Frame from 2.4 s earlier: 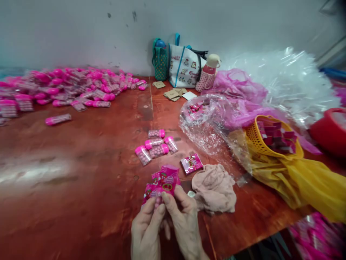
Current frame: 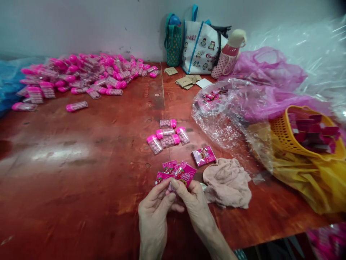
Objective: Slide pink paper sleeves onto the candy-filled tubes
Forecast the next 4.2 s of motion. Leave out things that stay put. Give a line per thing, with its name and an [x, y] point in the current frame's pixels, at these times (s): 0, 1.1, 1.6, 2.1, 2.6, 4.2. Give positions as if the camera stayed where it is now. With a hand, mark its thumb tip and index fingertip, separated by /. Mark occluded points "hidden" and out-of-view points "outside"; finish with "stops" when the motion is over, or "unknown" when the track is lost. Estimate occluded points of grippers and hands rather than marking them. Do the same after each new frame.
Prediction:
clear candy tube with pink cap: [173, 189] [174, 187] [177, 181] [176, 186] [176, 180] [180, 184]
right hand: [173, 181]/[169, 191] [173, 179]/[171, 187] [182, 173]/[176, 181] [172, 180]/[170, 189] [178, 176]/[174, 184] [189, 168]/[182, 166]

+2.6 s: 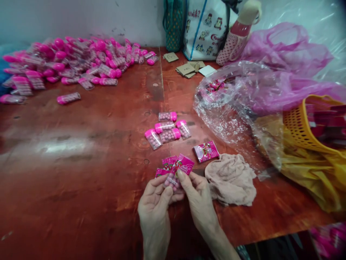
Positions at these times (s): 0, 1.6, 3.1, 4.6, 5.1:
clear candy tube with pink cap: [175, 179] [180, 183] [178, 200] hidden hidden
pink printed sleeve: [182, 168] [181, 178] [181, 193] hidden hidden
left hand: [173, 187]/[167, 180] [176, 188]/[174, 179] [179, 207]/[173, 191] unknown
right hand: [177, 175]/[173, 183] [190, 166]/[182, 163] [182, 222]/[187, 191] [217, 184]/[218, 175] [225, 177]/[217, 180]

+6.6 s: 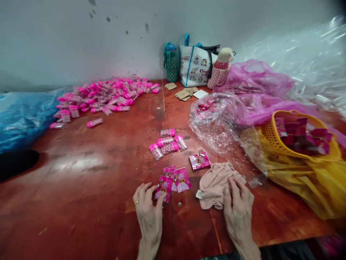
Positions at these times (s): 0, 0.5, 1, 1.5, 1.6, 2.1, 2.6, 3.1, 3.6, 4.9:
pink printed sleeve: [164, 188] [160, 182] [164, 181] [176, 183] [175, 184] [175, 185] [173, 181] [169, 193] [139, 175] [147, 169]
clear candy tube with pink cap: [181, 142] [181, 142] [181, 142] [181, 142] [181, 142] [181, 142] [181, 142] [181, 142] [180, 141] [166, 178]
left hand: [163, 192]/[159, 188] [158, 184]/[153, 182] [163, 186]/[160, 182] [175, 180]/[175, 178] [176, 181]/[174, 179] [175, 182]/[175, 181] [176, 186]/[166, 171] [167, 187]/[167, 189] [137, 173]/[137, 172] [149, 169]/[147, 161]
right hand: [226, 191]/[229, 178] [183, 182]/[183, 179] [187, 181]/[184, 179] [180, 186]/[182, 177] [179, 185]/[180, 187] [183, 185]/[178, 189] [181, 184]/[178, 192] [175, 188]/[175, 198] [178, 143]/[178, 140] [166, 182]/[163, 170]

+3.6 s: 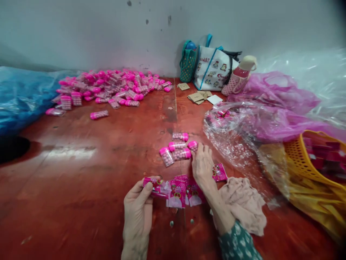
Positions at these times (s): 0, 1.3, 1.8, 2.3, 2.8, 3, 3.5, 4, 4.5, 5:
pink printed sleeve: [156, 186] [163, 180] [166, 176] [169, 176] [169, 177] [166, 177] [174, 177] [179, 173] [175, 174] [176, 183]
clear candy tube with pink cap: [194, 147] [183, 190] [186, 193] [184, 193] [185, 194] [184, 192] [190, 188] [191, 191] [187, 190] [187, 201]
left hand: [153, 184]/[151, 181] [166, 179]/[162, 169] [173, 182]/[173, 175] [175, 185]/[173, 172] [177, 186]/[178, 174] [179, 187]/[182, 181] [186, 186]/[185, 178] [188, 181]/[192, 184] [185, 182]/[192, 179] [189, 196]/[196, 190]
right hand: [194, 150]/[193, 147] [186, 197]/[184, 183] [189, 198]/[187, 186] [192, 202]/[188, 188] [194, 201]/[191, 187] [194, 199]/[191, 185] [194, 194]/[191, 182] [191, 193]/[190, 186] [190, 200]/[187, 209] [191, 211]/[188, 222]

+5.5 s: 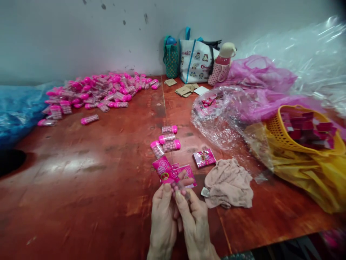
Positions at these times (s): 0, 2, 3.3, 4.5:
pink printed sleeve: [164, 170] [211, 175] [199, 168] [194, 169]
clear candy tube with pink cap: [176, 187] [199, 188] [192, 179] [189, 177]
left hand: [172, 183]/[180, 179] [197, 190]/[198, 193] [191, 183]/[189, 177] [190, 181]/[185, 171]
right hand: [177, 194]/[175, 205] [199, 173]/[195, 176] [193, 171]/[188, 179] [189, 173]/[186, 178]

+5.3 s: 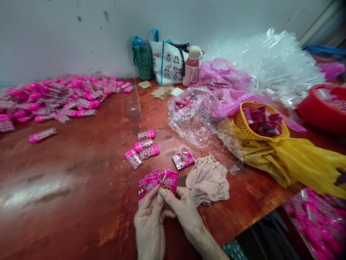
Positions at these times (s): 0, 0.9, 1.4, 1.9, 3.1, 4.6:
pink printed sleeve: [169, 183] [166, 189] [167, 186] [166, 186] [159, 186] hidden
clear candy tube with pink cap: [164, 193] [162, 200] [163, 197] [163, 195] [159, 192] hidden
left hand: [166, 197]/[160, 188] [164, 206]/[158, 193] [164, 203]/[158, 193] [163, 202]/[156, 192] [158, 198]/[153, 190] unknown

